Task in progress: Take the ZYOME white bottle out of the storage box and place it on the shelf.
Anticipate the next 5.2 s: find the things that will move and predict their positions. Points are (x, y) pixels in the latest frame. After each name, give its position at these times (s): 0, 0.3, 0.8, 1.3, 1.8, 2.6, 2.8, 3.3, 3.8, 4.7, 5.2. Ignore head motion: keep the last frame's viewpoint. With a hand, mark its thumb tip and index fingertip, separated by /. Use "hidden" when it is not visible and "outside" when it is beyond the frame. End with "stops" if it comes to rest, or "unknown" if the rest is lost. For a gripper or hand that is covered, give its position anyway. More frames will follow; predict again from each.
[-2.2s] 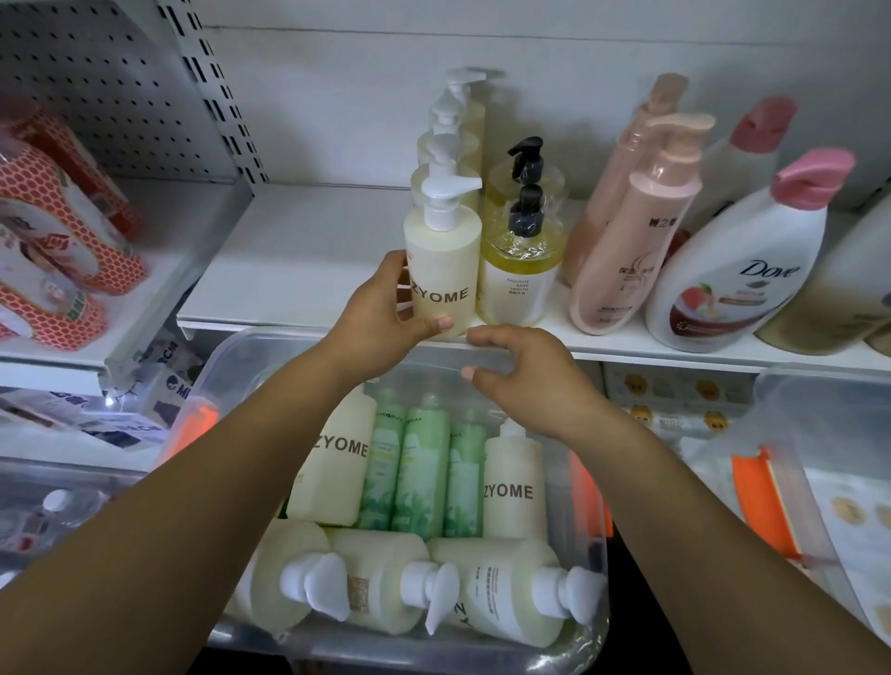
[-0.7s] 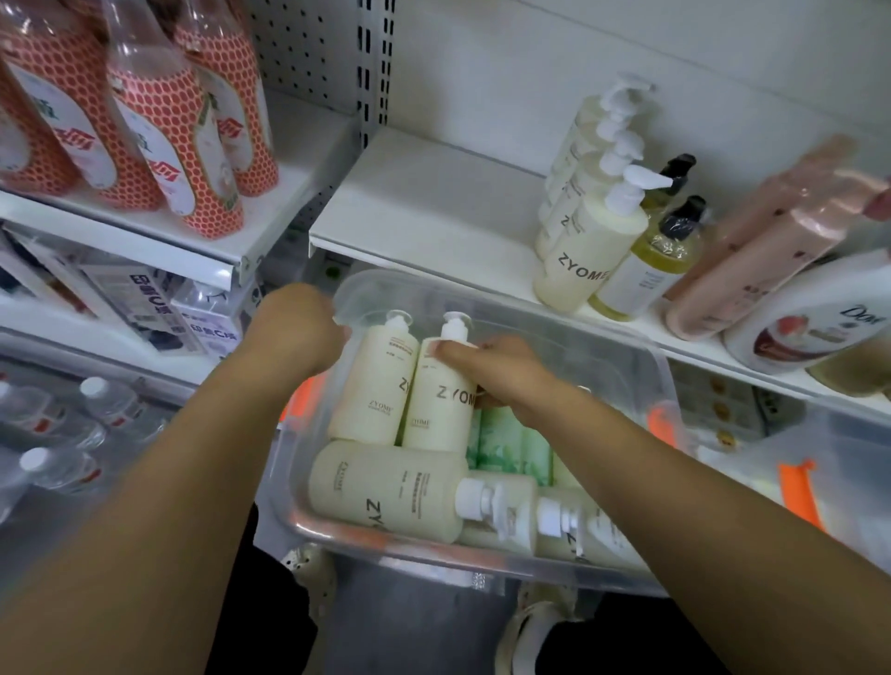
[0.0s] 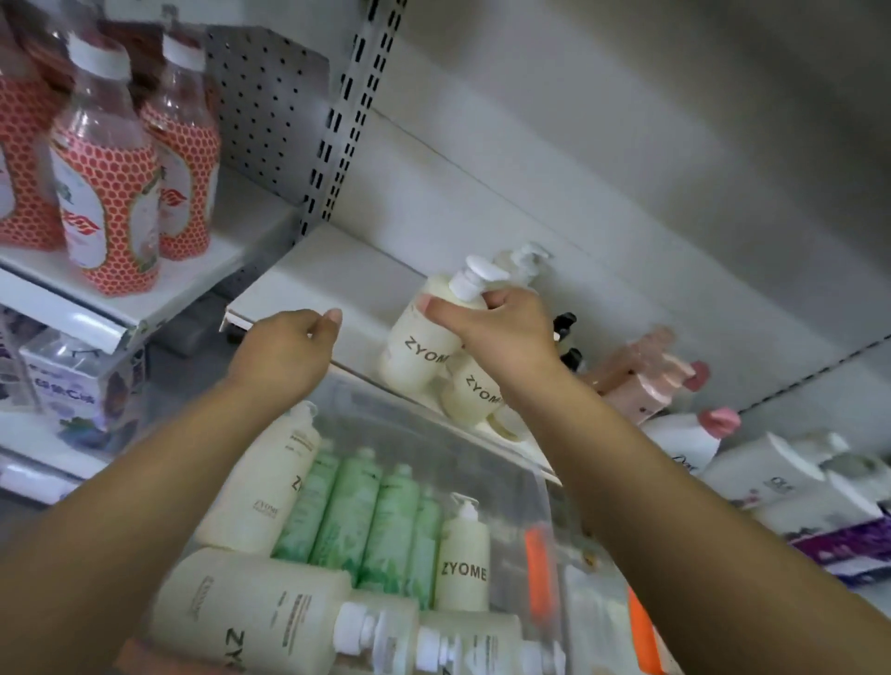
white ZYOME pump bottle: (426, 337) (412, 320) (413, 321) (435, 274) (449, 264) (450, 262) (462, 249) stops
white ZYOME pump bottle: (265, 484) (265, 484) (265, 484) (265, 484) (265, 484) (265, 484) (265, 484) (266, 476) (267, 478) (415, 332) (412, 329)
left hand: (333, 308)/(318, 356) (343, 320)/(325, 366) (364, 355)/(354, 346) (378, 324)/(365, 322) (385, 325)/(373, 324) (356, 327)/(343, 322) (304, 349)/(280, 351) (249, 404)/(227, 408) (248, 400)/(230, 396) (321, 360)/(308, 360) (336, 361)/(324, 347)
right hand: (421, 298)/(447, 313) (401, 283)/(437, 291) (419, 327)/(424, 243) (438, 271)/(445, 231) (454, 259)/(459, 219) (444, 254)/(455, 221) (395, 295)/(413, 277) (283, 431)/(295, 462) (267, 430)/(274, 439) (397, 295)/(460, 298) (402, 304)/(460, 302)

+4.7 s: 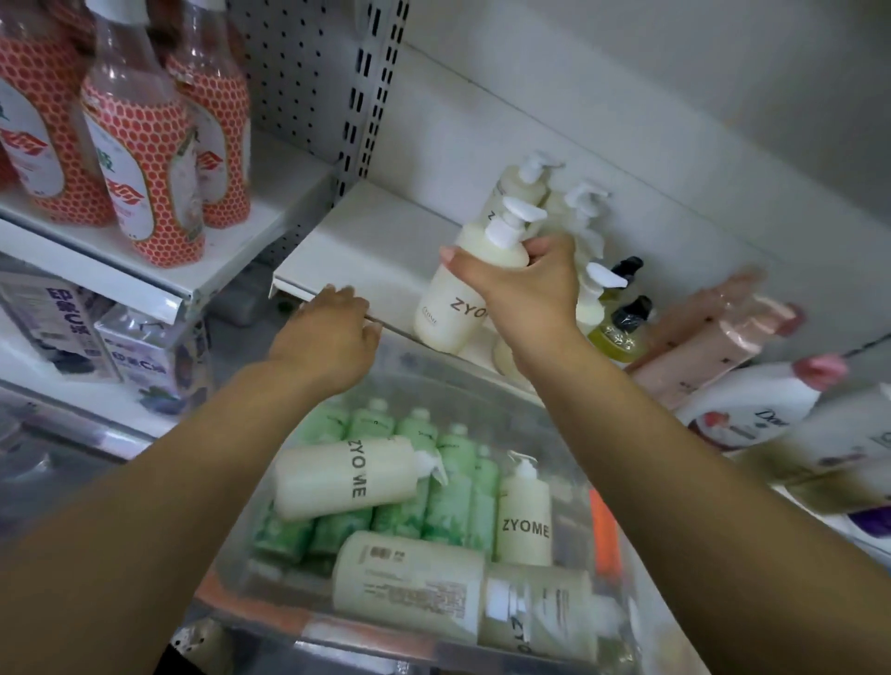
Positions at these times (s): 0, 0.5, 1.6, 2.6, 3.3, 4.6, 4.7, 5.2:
white ZYOME pump bottle: (468, 288) (464, 285) (493, 239) (499, 235) (509, 221) stops
white ZYOME pump bottle: (348, 476) (348, 476) (348, 476) (348, 476) (348, 476) (459, 364) (472, 331) (478, 294)
left hand: (371, 323)/(359, 324) (387, 323)/(373, 311) (430, 291)/(424, 302) (433, 291)/(423, 302) (382, 370)/(336, 315) (391, 330)/(371, 301) (389, 331)/(370, 302) (404, 334)/(381, 310)
right hand: (448, 248)/(515, 248) (452, 258)/(514, 254) (487, 224)/(501, 187) (492, 206)/(523, 166) (406, 449)/(419, 420) (470, 391)/(476, 305) (486, 354)/(495, 268) (475, 295)/(490, 199)

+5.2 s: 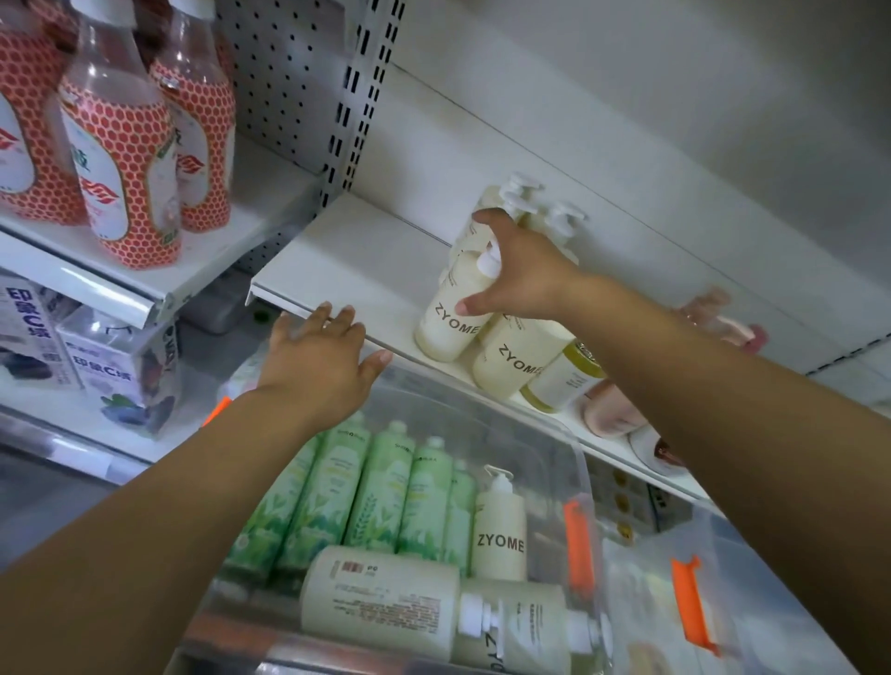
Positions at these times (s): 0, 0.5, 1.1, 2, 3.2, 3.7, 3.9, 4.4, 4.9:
white ZYOME pump bottle: (457, 309) (459, 300) (463, 285) (473, 267) stops
white ZYOME pump bottle: (381, 601) (381, 601) (381, 601) (381, 601) (418, 404) (441, 351) (444, 304) (461, 312) (465, 313)
left hand: (382, 346)/(360, 321) (381, 340)/(361, 325) (385, 336)/(365, 328) (464, 481)/(446, 449) (438, 358)/(450, 378) (461, 331)/(455, 328) (467, 310)/(452, 280) (478, 326)/(451, 281) (469, 348)/(453, 306)
right hand: (455, 310)/(471, 217) (462, 301)/(475, 247) (469, 280)/(481, 228) (481, 480)/(484, 490) (461, 452)/(408, 463) (447, 413)/(466, 383) (476, 404)/(491, 383) (482, 419)/(494, 393) (486, 414)/(496, 393)

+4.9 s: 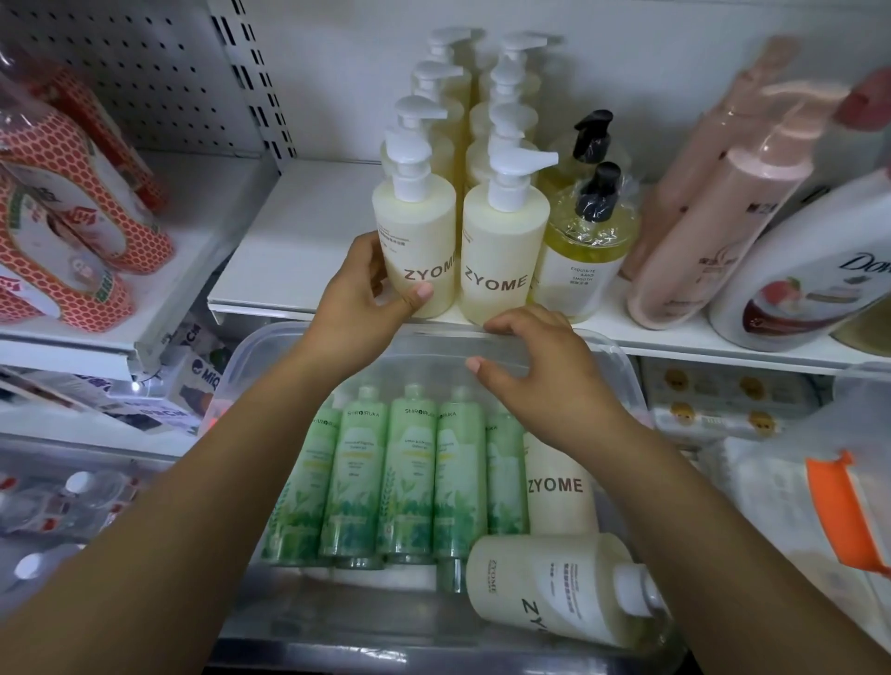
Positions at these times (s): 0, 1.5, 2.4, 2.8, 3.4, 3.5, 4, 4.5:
white ZYOME pump bottle: (548, 586) (535, 592) (246, 235) (289, 245) (357, 153) (363, 144) (369, 132) (375, 121)
left hand: (428, 286)/(400, 243) (312, 424)/(232, 370) (194, 297)/(203, 296) (232, 282)/(227, 270) (286, 279)/(281, 275) (290, 279)/(284, 273) (286, 276)/(287, 275) (287, 307)/(279, 311)
right hand: (471, 357)/(484, 325) (554, 654)/(547, 542) (218, 230)/(245, 174) (265, 231)/(284, 164) (357, 143)/(338, 76) (360, 133)/(343, 66) (366, 125)/(356, 64) (250, 239)/(229, 225)

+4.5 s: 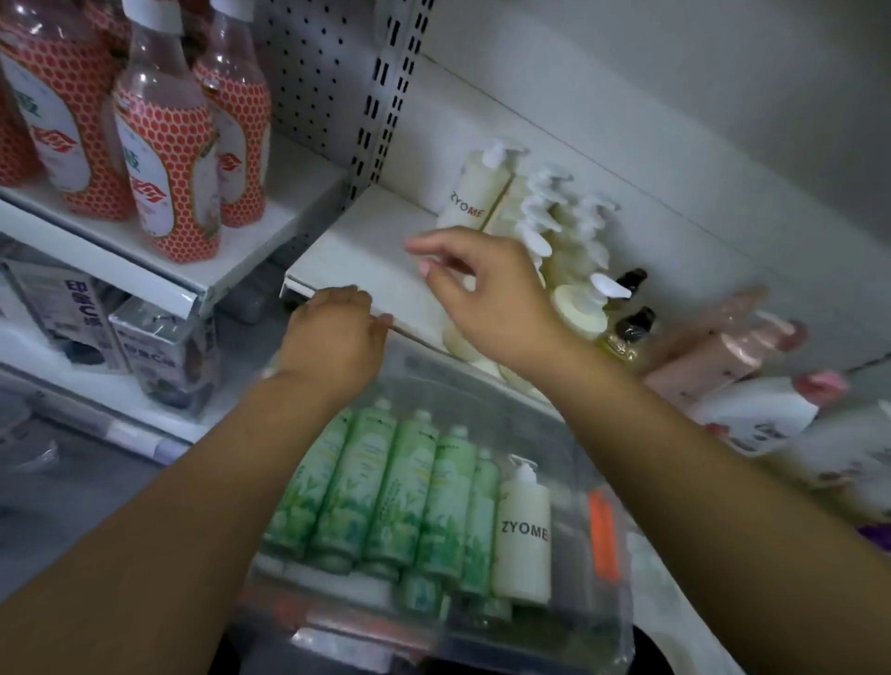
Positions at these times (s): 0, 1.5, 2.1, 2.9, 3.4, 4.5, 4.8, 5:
white ZYOME pump bottle: (522, 540) (516, 542) (512, 555) (377, 321) (429, 227) (455, 220) (452, 223) (454, 228)
left hand: (381, 314)/(360, 312) (286, 428)/(234, 432) (299, 397)/(246, 437) (372, 380)/(359, 312) (360, 319)/(349, 291) (357, 305)/(342, 287) (354, 306)/(336, 287) (343, 313)/(320, 302)
right hand: (427, 263)/(410, 245) (495, 480)/(508, 497) (468, 529)/(496, 474) (381, 294)/(394, 221) (426, 221)/(432, 166) (453, 216)/(460, 171) (440, 201)/(459, 136) (402, 246)/(418, 198)

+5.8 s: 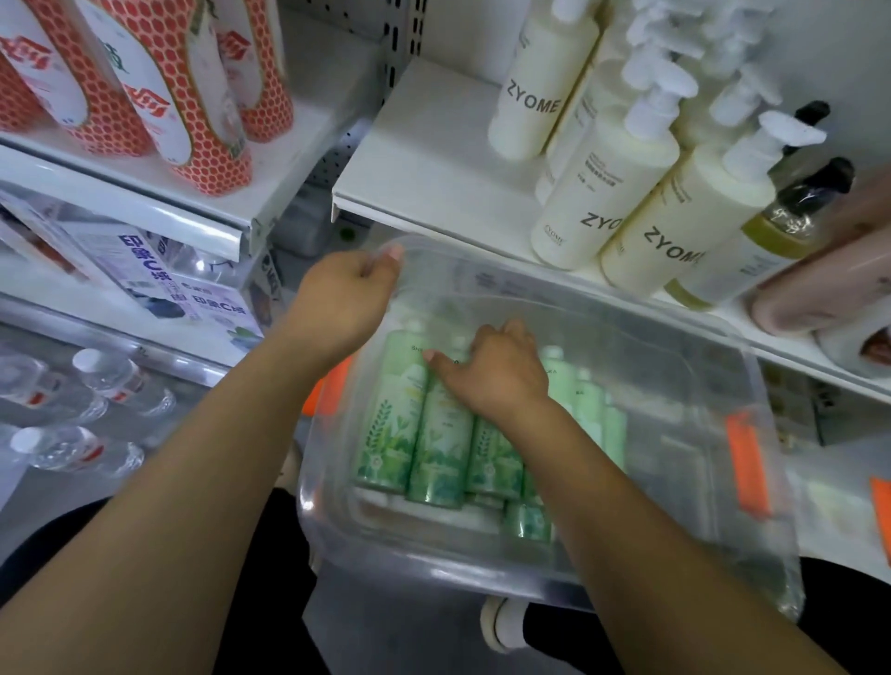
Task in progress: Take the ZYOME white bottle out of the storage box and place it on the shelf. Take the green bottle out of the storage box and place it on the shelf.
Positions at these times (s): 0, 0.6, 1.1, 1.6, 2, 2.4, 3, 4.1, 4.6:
green leaf-print bottle: (443, 431) (439, 451) (446, 446) (486, 123) (448, 79) (439, 55) (485, 18) outside outside
left hand: (398, 243)/(381, 292) (394, 241)/(386, 291) (396, 233)/(398, 288) (357, 180)/(372, 212) (351, 167)/(368, 189) (329, 165)/(330, 181) (351, 153)/(317, 184) (370, 179)/(335, 199) (401, 259)/(404, 276)
right hand: (428, 346)/(474, 351) (422, 388)/(462, 370) (426, 403)/(458, 375) (466, 83)/(526, 7) (433, 50)/outside (429, 27)/outside outside outside (414, 347)/(435, 339)

